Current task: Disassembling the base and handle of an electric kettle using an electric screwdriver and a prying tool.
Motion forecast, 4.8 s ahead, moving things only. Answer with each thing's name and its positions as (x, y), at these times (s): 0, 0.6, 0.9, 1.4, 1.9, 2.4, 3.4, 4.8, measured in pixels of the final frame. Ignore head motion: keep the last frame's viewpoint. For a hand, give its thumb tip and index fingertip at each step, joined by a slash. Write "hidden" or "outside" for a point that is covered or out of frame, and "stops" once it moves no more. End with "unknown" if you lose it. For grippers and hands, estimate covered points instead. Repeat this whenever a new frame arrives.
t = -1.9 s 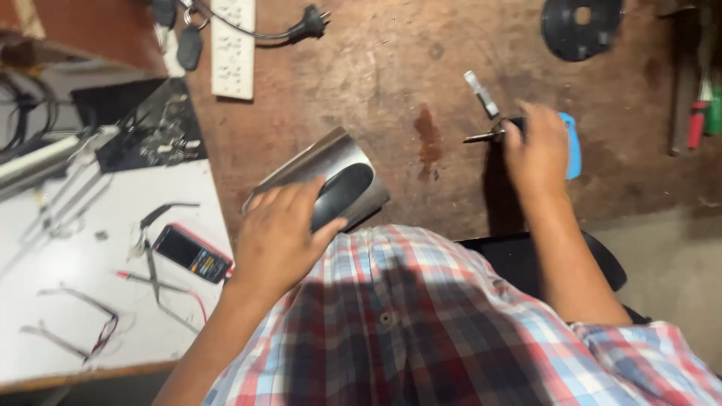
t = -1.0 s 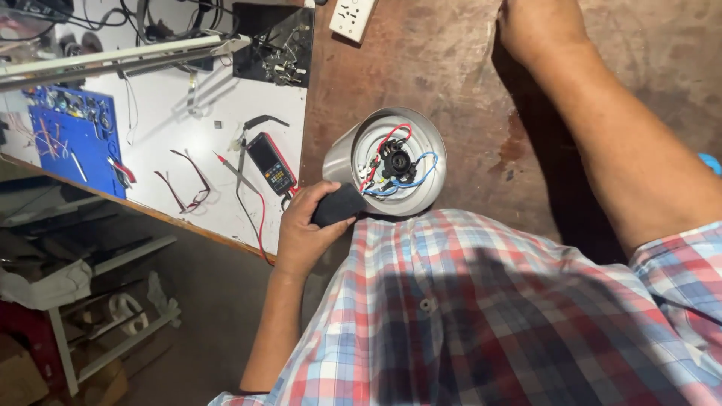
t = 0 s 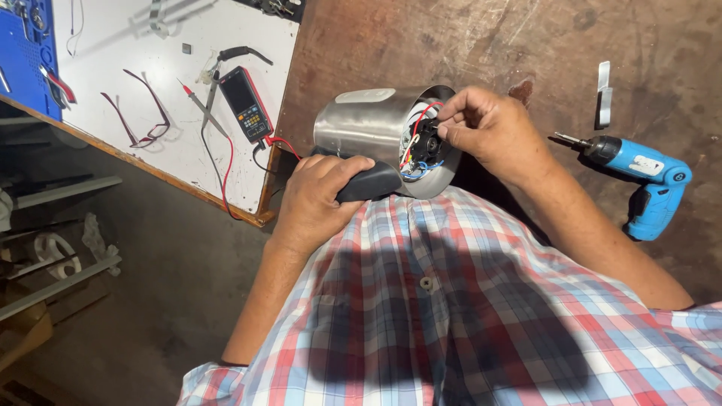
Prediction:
stainless steel electric kettle: (381, 141) (382, 138) (385, 137) (385, 135) (386, 136) (386, 135) (384, 133) (386, 122)
left hand: (363, 192)/(370, 162) (367, 195)/(377, 158) (368, 196)/(380, 158) (373, 193)/(380, 156) (373, 195)/(379, 158) (371, 194)/(380, 157) (371, 201)/(372, 160) (383, 184)/(382, 141)
right hand: (440, 133)/(438, 119) (449, 128)/(450, 117) (453, 127)/(456, 126) (446, 119)/(458, 131) (459, 118)/(469, 125) (453, 117)/(466, 132) outside (435, 138)/(438, 135)

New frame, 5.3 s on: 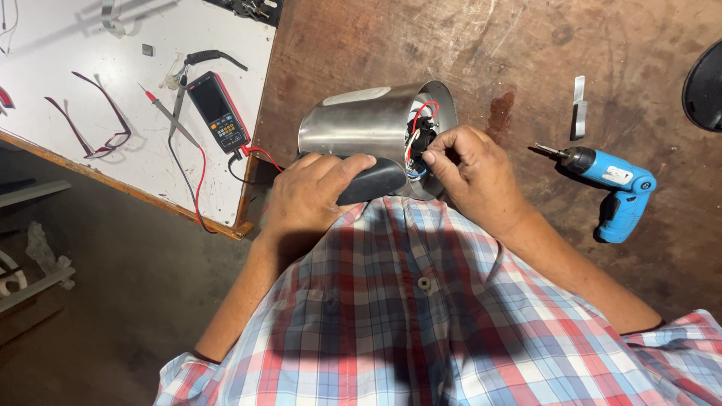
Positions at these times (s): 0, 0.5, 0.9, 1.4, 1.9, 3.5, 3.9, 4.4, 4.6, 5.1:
left hand: (373, 199)/(371, 156) (375, 201)/(374, 155) (374, 202)/(374, 156) (376, 201)/(375, 157) (374, 201)/(376, 156) (372, 213)/(363, 161) (365, 197)/(365, 157) (365, 198)/(367, 159) (368, 202)/(369, 162) (359, 202)/(351, 165)
right hand: (426, 152)/(434, 150) (423, 151)/(438, 156) (425, 145)/(443, 161) (432, 159)/(440, 150) (427, 156)/(436, 154) outside outside (443, 154)/(449, 146) (440, 155)/(446, 147) (434, 157)/(439, 150)

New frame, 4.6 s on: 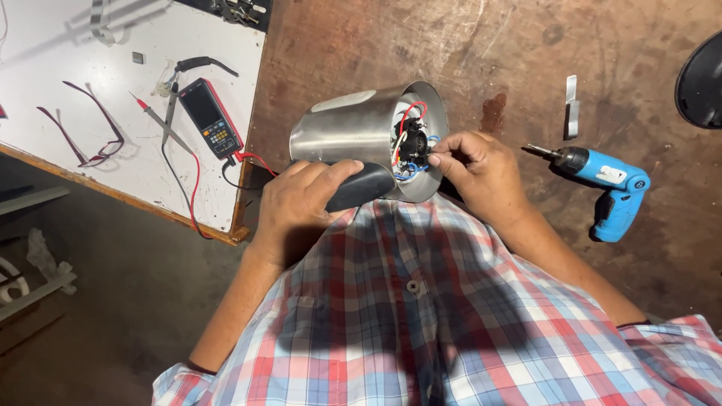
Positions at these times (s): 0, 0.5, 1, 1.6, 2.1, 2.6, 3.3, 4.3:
left hand: (361, 204)/(360, 164) (352, 205)/(343, 168) (334, 198)/(322, 170) (341, 201)/(329, 169) (342, 205)/(333, 168) (345, 206)/(335, 169) (350, 207)/(337, 169) (352, 205)/(337, 168)
right hand: (433, 155)/(439, 147) (427, 158)/(432, 150) (412, 150)/(417, 145) (412, 146)/(416, 141) (416, 148)/(421, 138) stops

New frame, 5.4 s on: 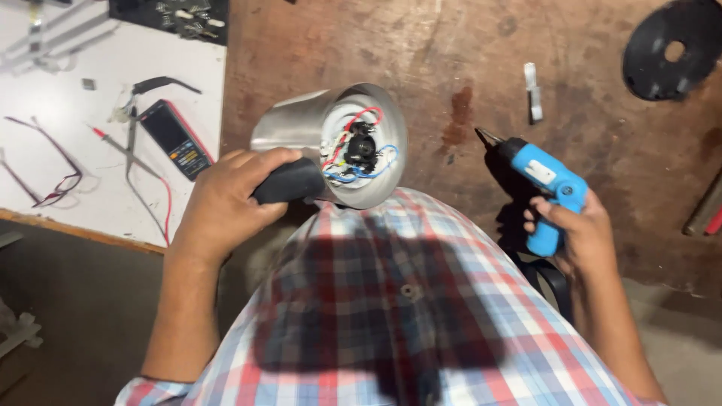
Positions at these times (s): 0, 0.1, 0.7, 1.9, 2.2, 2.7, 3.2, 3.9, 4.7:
stainless steel electric kettle: (331, 144) (325, 140) (303, 137) stops
blue electric screwdriver: (549, 178) (547, 180) (463, 230) (479, 213) (480, 201) (479, 195) (496, 196) (481, 191) (480, 185)
left hand: (275, 201)/(297, 153) (267, 196)/(293, 149) (249, 178)/(289, 138) (247, 168)/(288, 135) stops
right hand: (541, 205)/(551, 184) (544, 215)/(560, 193) (488, 284)/(516, 258) (522, 259)/(530, 222) (529, 253)/(553, 236) (528, 241)/(546, 223) (546, 244)/(564, 216) (538, 238)/(554, 211) (535, 221)/(549, 202)

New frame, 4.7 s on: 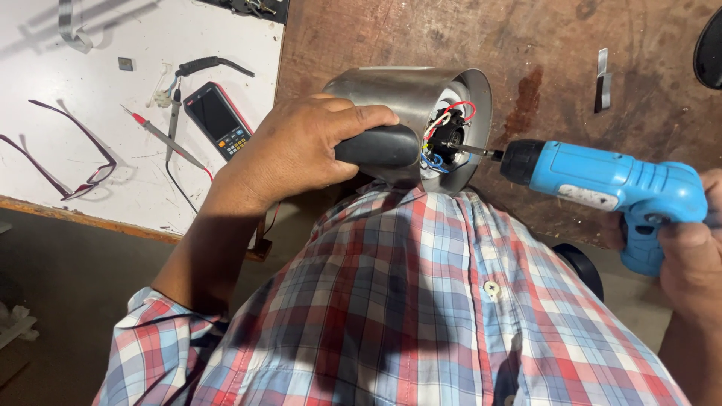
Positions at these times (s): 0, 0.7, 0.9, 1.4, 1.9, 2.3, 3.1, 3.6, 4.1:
stainless steel electric kettle: (407, 123) (405, 124) (404, 125) (406, 124) (405, 122) (406, 122) (430, 116) (450, 115) (427, 131)
blue electric screwdriver: (616, 183) (629, 171) (629, 156) (625, 159) (622, 155) (626, 150) (688, 192) outside (691, 189)
flat metal prying tool: (604, 78) (604, 78) (604, 78) (604, 78) (604, 78) (604, 78) (604, 78) (604, 78) (586, 60)
left hand: (343, 162)/(393, 122) (344, 163)/(392, 123) (343, 162)/(392, 123) (343, 162)/(391, 123) (345, 162)/(391, 122) (342, 159)/(393, 121) (362, 170)/(398, 119) (406, 174)/(426, 118) (373, 198)/(388, 146)
right hand: (672, 220)/(670, 199) (671, 212)/(631, 205) (678, 198)/(622, 184) (683, 208)/(635, 183) (680, 200)/(653, 173) (676, 190)/(618, 165) outside/(664, 204) (668, 162)/(708, 158) (580, 75)/(586, 68)

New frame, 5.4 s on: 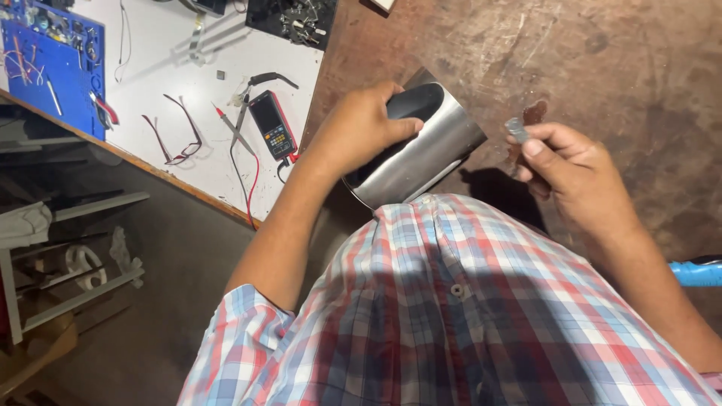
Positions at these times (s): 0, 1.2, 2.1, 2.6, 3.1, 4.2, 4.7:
stainless steel electric kettle: (412, 144) (413, 157) (414, 152) (413, 152) (415, 158) (408, 162) (394, 141)
flat metal prying tool: (518, 132) (471, 123) hidden hidden hidden hidden (456, 134)
left hand: (418, 130)/(405, 107) (450, 89)/(423, 109) (455, 76)/(420, 96) (454, 81)/(414, 94) (461, 91)/(419, 107) (453, 97)/(414, 112) (410, 99)/(417, 102)
right hand: (526, 144)/(511, 144) (480, 130)/(487, 139) (485, 122)/(496, 124) (479, 127)/(490, 91) (496, 129)/(507, 130) (488, 137)/(504, 137) (468, 141)/(459, 147)

